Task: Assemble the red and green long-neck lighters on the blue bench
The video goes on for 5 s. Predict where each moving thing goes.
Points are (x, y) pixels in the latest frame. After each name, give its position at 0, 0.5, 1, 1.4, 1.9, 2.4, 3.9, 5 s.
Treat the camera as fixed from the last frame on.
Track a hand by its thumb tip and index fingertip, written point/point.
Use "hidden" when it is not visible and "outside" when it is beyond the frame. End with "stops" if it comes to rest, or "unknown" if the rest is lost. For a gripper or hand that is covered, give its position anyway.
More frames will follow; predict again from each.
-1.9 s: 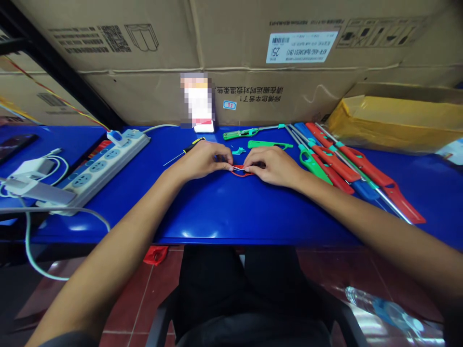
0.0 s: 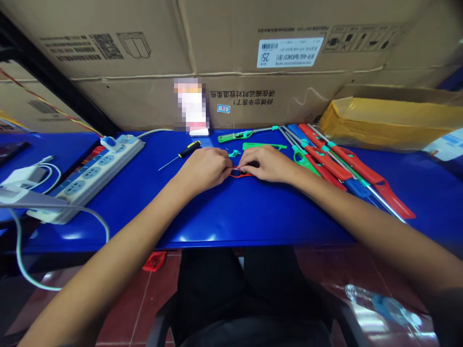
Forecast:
small teal plastic trigger piece: (234, 153) (236, 150) (233, 162) (232, 166) (234, 168) stops
left hand: (229, 168)/(228, 173) (233, 152)/(238, 154) (235, 166)/(238, 161) (233, 167)/(234, 165) (233, 170)/(237, 168) (233, 168)/(237, 165) (234, 171)/(235, 173) (231, 170)/(233, 170)

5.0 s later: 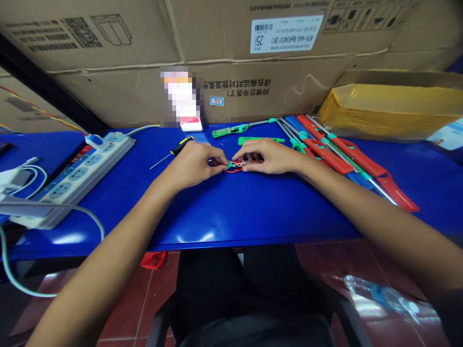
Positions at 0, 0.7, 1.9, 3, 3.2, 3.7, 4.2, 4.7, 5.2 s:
small teal plastic trigger piece: (231, 165) (233, 164) (230, 165) (224, 164) (222, 159) (224, 155) (225, 159) (227, 160) (231, 161)
left hand: (226, 167)/(228, 167) (230, 167)/(230, 168) (224, 169)/(227, 168) (220, 164)/(219, 164) (219, 160)/(218, 161) (224, 152)/(223, 151) (227, 155)/(226, 156) (226, 156)/(225, 157) (226, 158)/(228, 160)
right hand: (244, 170)/(233, 164) (244, 169)/(232, 164) (243, 170)/(232, 164) (235, 165)/(237, 166) (234, 164)/(239, 166) (236, 163)/(236, 166) stops

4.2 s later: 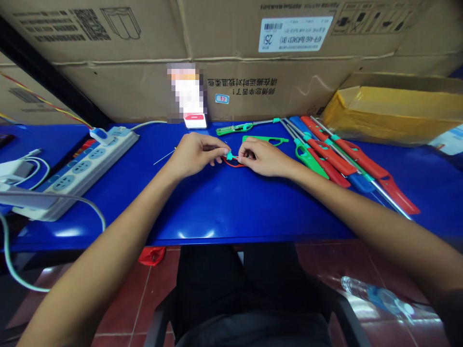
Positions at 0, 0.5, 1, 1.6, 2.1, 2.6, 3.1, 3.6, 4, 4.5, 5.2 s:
open red long-neck lighter with wires: (237, 161) (237, 161) (239, 162) (241, 162) (241, 165) (244, 164) stops
small teal plastic trigger piece: (230, 156) (232, 158) (235, 159) (236, 161) (237, 163) stops
left hand: (232, 152)/(231, 154) (230, 154)/(230, 155) (231, 156)/(232, 157) (231, 159)/(233, 160) (228, 159)/(232, 160) (232, 159)/(235, 159) (232, 159)/(235, 160) (231, 160)/(233, 159) (231, 160)/(236, 160) stops
right hand: (239, 157)/(242, 161) (239, 157)/(243, 160) (239, 158)/(243, 160) (244, 157)/(240, 159) (242, 157)/(239, 160) (253, 171)/(238, 157) (253, 170)/(239, 155) (243, 165)/(238, 157) (247, 167)/(238, 156) (251, 167)/(239, 155) (254, 167)/(239, 156)

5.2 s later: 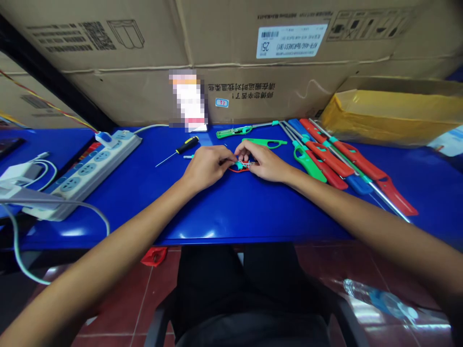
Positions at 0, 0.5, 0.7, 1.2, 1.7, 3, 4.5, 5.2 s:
left hand: (231, 162)/(238, 163) (233, 161)/(240, 163) (231, 161)/(239, 165) (212, 157)/(218, 152) (226, 160)/(231, 159) (228, 157)/(234, 160) (235, 157)/(235, 160) (232, 157)/(233, 161)
right hand: (253, 169)/(239, 158) (255, 171)/(241, 159) (252, 169)/(240, 158) (253, 169)/(240, 160) (243, 163)/(242, 162) (245, 162)/(245, 163) (247, 163)/(242, 157) (251, 169)/(240, 159)

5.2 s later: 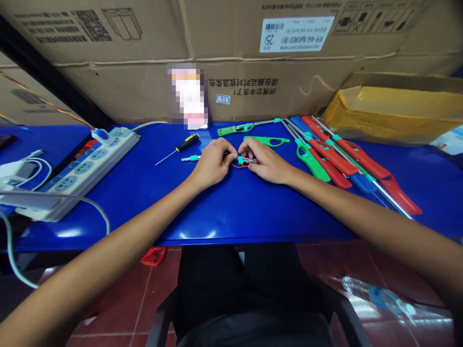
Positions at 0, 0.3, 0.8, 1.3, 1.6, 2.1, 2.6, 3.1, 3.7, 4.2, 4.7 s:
right hand: (253, 167)/(242, 157) (253, 167)/(242, 157) (254, 168)/(240, 157) (254, 170)/(239, 158) (250, 172)/(236, 161) (245, 170)/(237, 162) stops

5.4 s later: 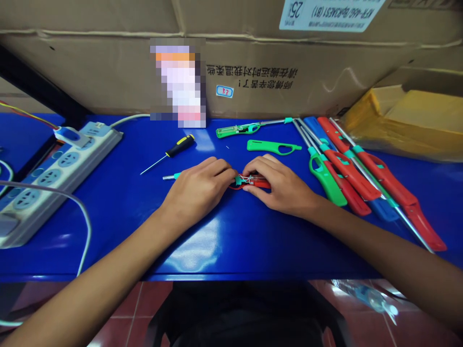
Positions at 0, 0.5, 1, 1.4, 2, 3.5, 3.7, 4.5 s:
left hand: (231, 178)/(234, 179) (227, 177)/(233, 178) (227, 176)/(235, 178) (229, 176)/(234, 178) (233, 178)/(234, 177) (238, 184)/(238, 187) (236, 181)/(235, 184) (234, 181)/(235, 186)
right hand: (245, 186)/(244, 183) (244, 187)/(247, 183) (243, 185)/(245, 185) (244, 186)/(243, 179) (245, 187)/(242, 180) (256, 188)/(243, 175) (255, 186)/(243, 176) (252, 188)/(241, 180)

